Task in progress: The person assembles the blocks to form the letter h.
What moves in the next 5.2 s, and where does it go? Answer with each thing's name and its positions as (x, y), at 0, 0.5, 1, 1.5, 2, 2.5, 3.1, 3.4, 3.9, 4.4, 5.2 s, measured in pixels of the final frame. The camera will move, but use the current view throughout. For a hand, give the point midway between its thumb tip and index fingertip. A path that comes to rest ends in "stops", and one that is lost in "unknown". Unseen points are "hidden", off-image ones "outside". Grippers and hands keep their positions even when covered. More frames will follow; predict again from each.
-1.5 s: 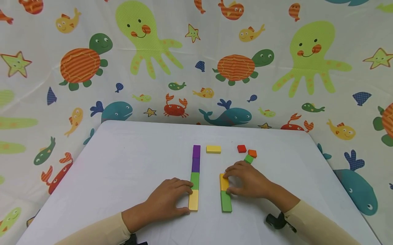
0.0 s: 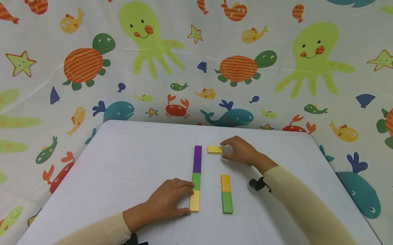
light yellow rectangular block: (215, 150) (215, 150) (215, 153) (212, 161) (210, 164) stops
right hand: (217, 152) (216, 152) (216, 155) (213, 163) (210, 166) (210, 168) (209, 168) (209, 168) (217, 164) (230, 159) (239, 152)

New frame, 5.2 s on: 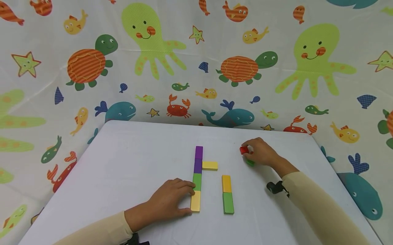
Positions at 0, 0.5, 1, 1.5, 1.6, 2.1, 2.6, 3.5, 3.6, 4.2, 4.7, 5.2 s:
small red square block: (244, 150) (244, 150) (235, 155) (229, 159) (228, 160) (226, 162) (224, 164) stops
right hand: (240, 152) (239, 152) (230, 156) (225, 161) (224, 162) (221, 164) (219, 165) (219, 166) (221, 165) (237, 160) (246, 162) (249, 163)

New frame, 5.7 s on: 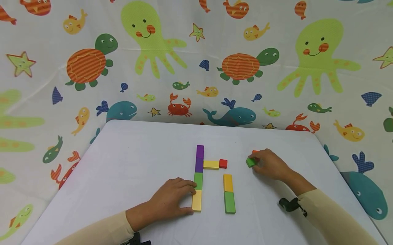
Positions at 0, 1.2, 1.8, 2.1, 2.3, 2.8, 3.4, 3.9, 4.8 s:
small green square block: (251, 162) (235, 162) (232, 163) stops
small orange square block: (255, 152) (255, 152) (255, 152) (255, 152) (255, 152) (256, 153) (257, 154) (257, 156) (250, 159)
right hand: (249, 164) (232, 165) (229, 166) (228, 167) (228, 167) (234, 163) (251, 157) (256, 158) (248, 161)

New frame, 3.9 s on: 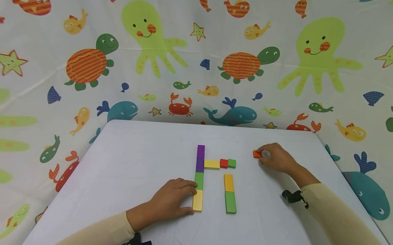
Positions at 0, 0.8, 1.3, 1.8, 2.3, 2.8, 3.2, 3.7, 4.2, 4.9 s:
small orange square block: (257, 154) (250, 158) (241, 163) (237, 168) (234, 170) stops
right hand: (256, 157) (248, 160) (240, 167) (235, 172) (233, 174) (233, 175) (235, 176) (233, 176) (230, 178) (225, 195)

